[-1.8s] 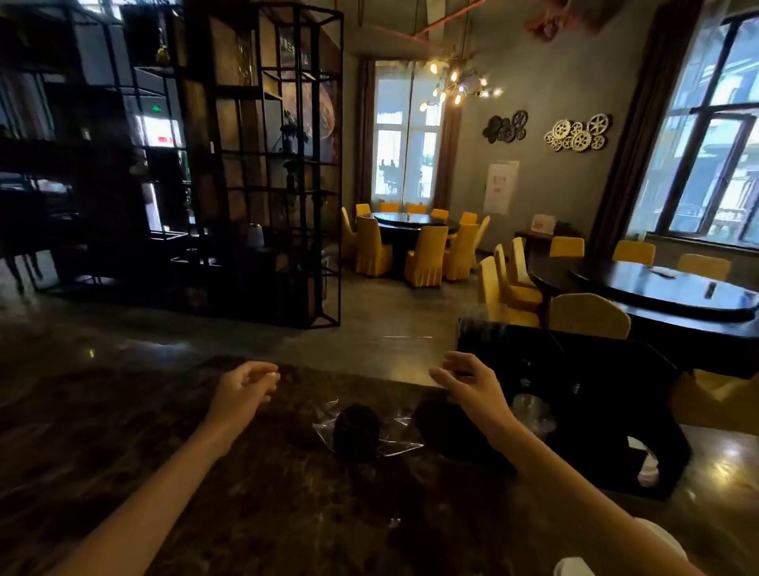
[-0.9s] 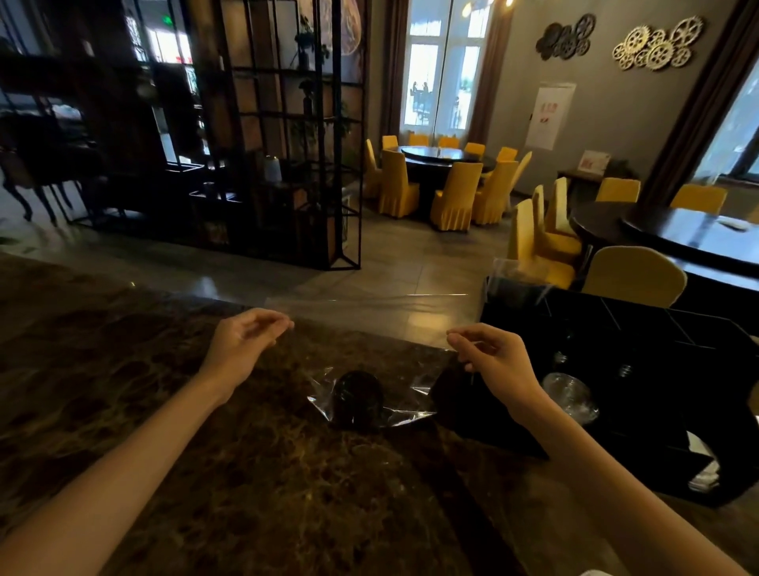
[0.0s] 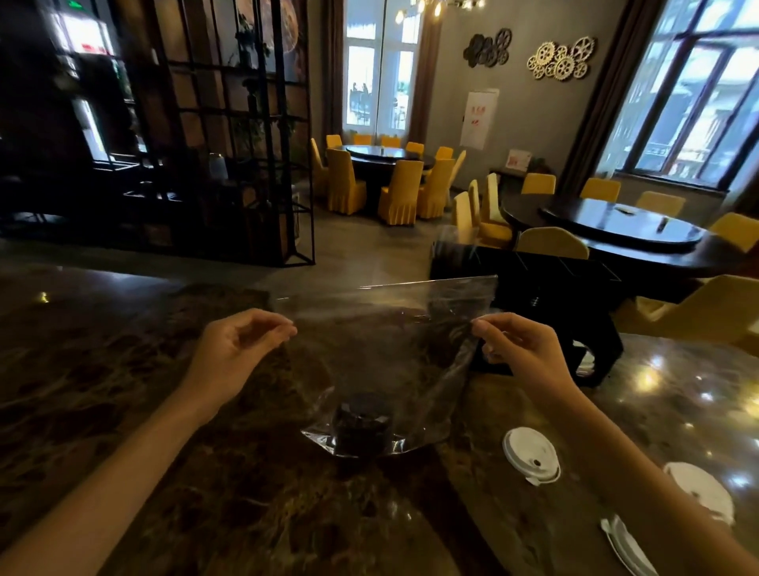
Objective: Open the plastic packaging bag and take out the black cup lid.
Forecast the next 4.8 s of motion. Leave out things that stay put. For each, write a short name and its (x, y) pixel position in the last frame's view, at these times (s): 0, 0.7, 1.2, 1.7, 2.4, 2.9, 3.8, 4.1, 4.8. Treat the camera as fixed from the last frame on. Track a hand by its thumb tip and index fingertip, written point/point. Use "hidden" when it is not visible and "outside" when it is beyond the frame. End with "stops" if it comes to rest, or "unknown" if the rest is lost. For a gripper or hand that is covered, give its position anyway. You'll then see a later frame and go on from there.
clear plastic bag: (382, 366) (395, 473) (375, 479) (362, 467) (361, 456) (370, 446) (394, 431) (399, 429) (404, 436)
stack of black cup lids: (363, 425) (379, 513) (372, 511) stops
left hand: (287, 335)/(293, 327) (281, 446)/(290, 433) (303, 431)/(307, 422) (302, 425)/(309, 416) (304, 419)/(307, 403) (320, 401)/(325, 384) (372, 396)/(373, 385) (374, 362)/(372, 353) (430, 405)/(473, 376)
right hand: (482, 326)/(474, 324) (514, 427)/(511, 410) (318, 473)/(330, 432) (306, 446)/(320, 409) (358, 405)/(352, 393) (344, 414)/(357, 388) (387, 413)/(400, 403) (389, 417)/(398, 410) (385, 420)/(394, 409)

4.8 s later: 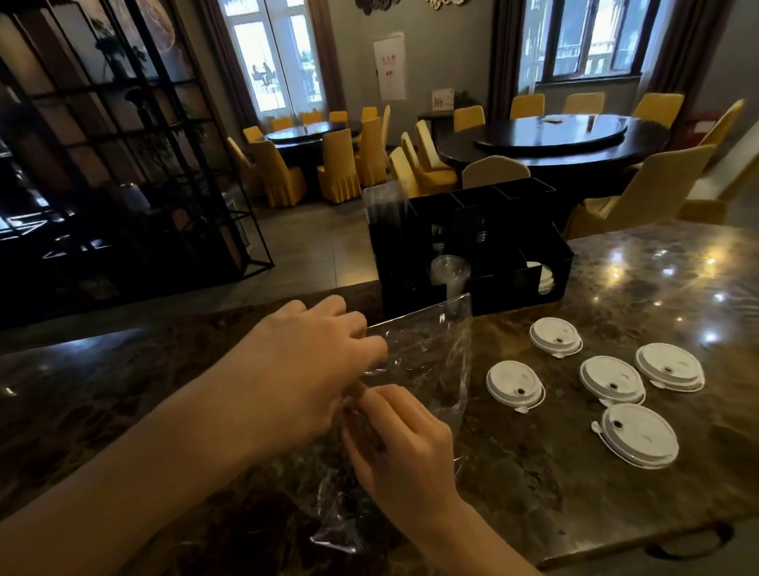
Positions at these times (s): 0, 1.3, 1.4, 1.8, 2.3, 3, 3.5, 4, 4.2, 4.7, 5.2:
clear plastic bag: (368, 422) (389, 420) (390, 419) (394, 416) (385, 418) (400, 420) (385, 414) (374, 447) (376, 458) (384, 471) (393, 481)
left hand: (377, 386)/(413, 340) (363, 345)/(399, 336) (371, 360)/(401, 340) (398, 363)/(408, 340) (396, 315)/(400, 313) (457, 328)/(447, 325) (413, 309)/(421, 278) (300, 393)/(304, 374) (306, 381)/(321, 365) (346, 449)/(341, 386) (355, 488)/(379, 434)
right hand: (342, 413)/(349, 399) (421, 375)/(477, 316) (418, 370)/(460, 319) (414, 354)/(452, 308) (418, 365)/(442, 312) (435, 332)/(425, 331) (439, 331)/(443, 307) (411, 352)/(386, 329) (387, 352)/(332, 337) (417, 440)/(337, 394) (439, 471)/(371, 419)

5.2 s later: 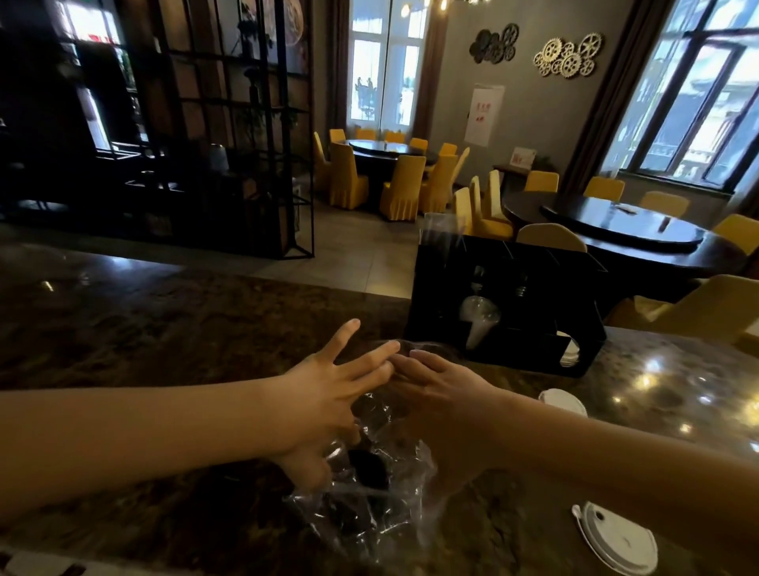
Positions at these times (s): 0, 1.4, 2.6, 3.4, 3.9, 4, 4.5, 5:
clear plastic bag: (370, 475) (369, 473) (372, 466) (367, 484) (370, 471) (374, 470) (365, 468) (366, 459)
stack of black cup lids: (362, 485) (362, 485) (362, 485) (362, 485) (363, 456) (362, 464) (369, 480) (370, 479)
left hand: (335, 466)/(371, 429) (365, 486)/(359, 425) (364, 482)/(374, 430) (360, 504)/(364, 432) (360, 503)/(361, 423) (357, 502)/(361, 422) (349, 504)/(351, 431) (339, 469)/(324, 409)
right hand: (415, 482)/(368, 412) (383, 492)/(369, 419) (375, 489)/(364, 423) (374, 503)/(369, 428) (363, 471)/(360, 431) (348, 489)/(354, 447) (350, 532)/(372, 478) (349, 529)/(367, 468)

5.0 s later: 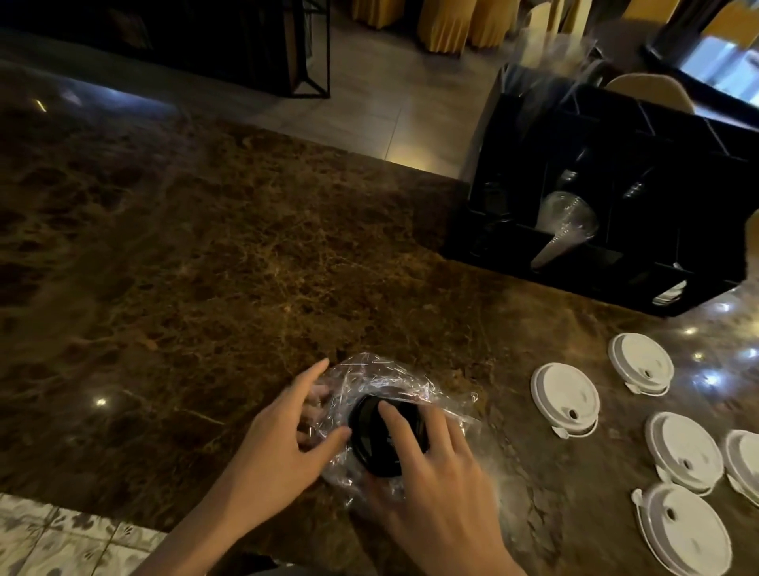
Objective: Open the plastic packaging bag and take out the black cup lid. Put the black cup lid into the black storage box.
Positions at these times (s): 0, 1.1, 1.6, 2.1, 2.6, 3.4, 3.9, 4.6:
clear plastic bag: (385, 422) (407, 414) (411, 402) (344, 374) (378, 351) stops
stack of black cup lids: (388, 435) (442, 411) (438, 391) (425, 347) (485, 193) (584, 99) (515, 177) (498, 200)
left hand: (350, 431)/(332, 350) (394, 419)/(404, 350) (391, 384)/(415, 323) (329, 341)/(327, 284) (395, 256)/(388, 206) (549, 74)/(584, 76) (496, 134)/(503, 160) (501, 157)/(495, 172)
right hand: (358, 507)/(385, 428) (412, 436)/(435, 369) (415, 415)/(435, 357) (460, 359)/(450, 303) (573, 199)/(551, 124) (585, 158)/(620, 80) (513, 205)/(524, 154) (495, 220)/(505, 176)

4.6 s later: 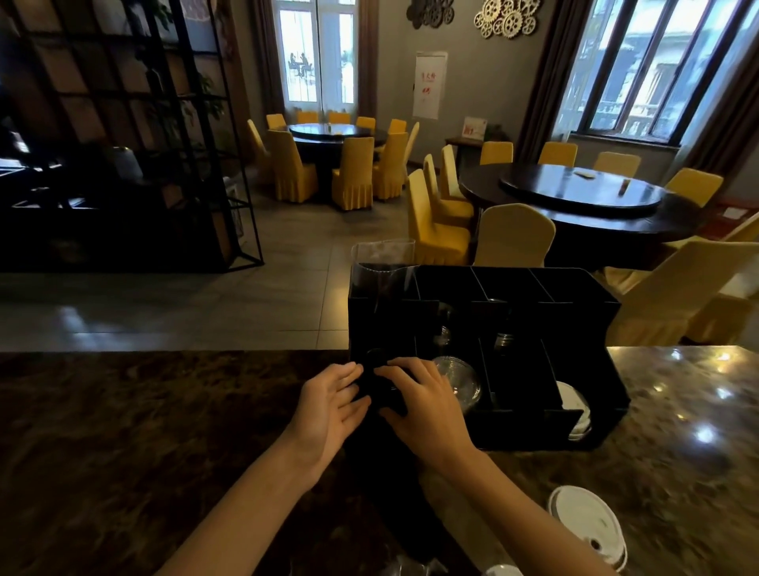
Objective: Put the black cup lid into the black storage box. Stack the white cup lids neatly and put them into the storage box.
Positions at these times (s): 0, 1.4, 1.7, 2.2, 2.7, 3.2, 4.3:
white cup lid: (503, 571) (503, 571) outside (566, 552) (582, 521) (578, 522) outside
white cup lid: (587, 526) (587, 526) (587, 526) (587, 526) (587, 526) (589, 532) outside
left hand: (354, 365)/(364, 366) outside/(506, 559) outside/(492, 554) outside/(544, 497) (591, 545)/(564, 470) (585, 553)/(568, 482) outside
right hand: (381, 409)/(376, 364) outside outside/(530, 564) outside/(593, 506) (610, 556)/(602, 478) (604, 562)/(591, 492) outside

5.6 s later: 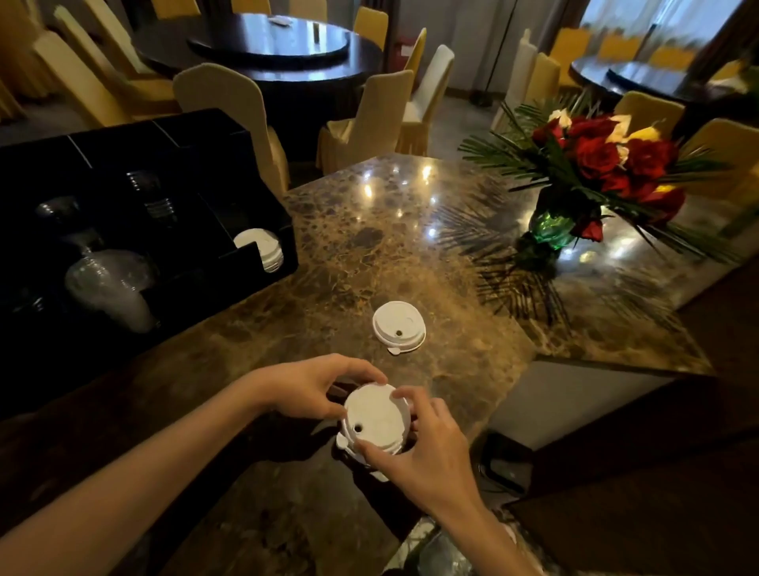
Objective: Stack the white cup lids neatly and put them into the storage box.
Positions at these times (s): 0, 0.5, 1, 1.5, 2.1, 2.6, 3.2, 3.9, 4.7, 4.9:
white cup lid: (376, 417) (377, 421) (414, 334) (399, 312) (396, 316) (398, 314) (395, 278) (250, 160) (245, 226) (244, 229)
white cup lid: (376, 423) (377, 427) (418, 336) (404, 311) (400, 314) (399, 313) (395, 277) (251, 158) (246, 222) (245, 226)
white cup lid: (376, 428) (377, 432) (413, 344) (399, 323) (396, 325) (395, 322) (390, 286) (247, 172) (246, 234) (245, 237)
white cup lid: (372, 437) (376, 438) (407, 354) (391, 338) (391, 340) (390, 333) (385, 296) (244, 187) (247, 248) (247, 251)
white cup lid: (398, 325) (398, 325) (398, 325) (398, 325) (398, 329) (395, 325) (387, 290) (246, 179) (248, 239) (247, 242)
left hand: (359, 416)/(389, 379) (353, 433)/(388, 385) (404, 359)/(402, 305) (399, 333)/(385, 292) (396, 339)/(382, 298) (375, 339)/(385, 334) (380, 302)/(375, 282) (250, 238)/(274, 210) (251, 281)/(275, 261) (251, 287)/(275, 264)
right hand: (357, 450)/(392, 394) (355, 455)/(389, 400) (420, 362)/(418, 313) (408, 336)/(398, 293) (407, 341)/(397, 307) (406, 334)/(401, 324) (407, 294)/(402, 282) (273, 182)/(262, 168) (264, 235)/(249, 228) (267, 243)/(250, 231)

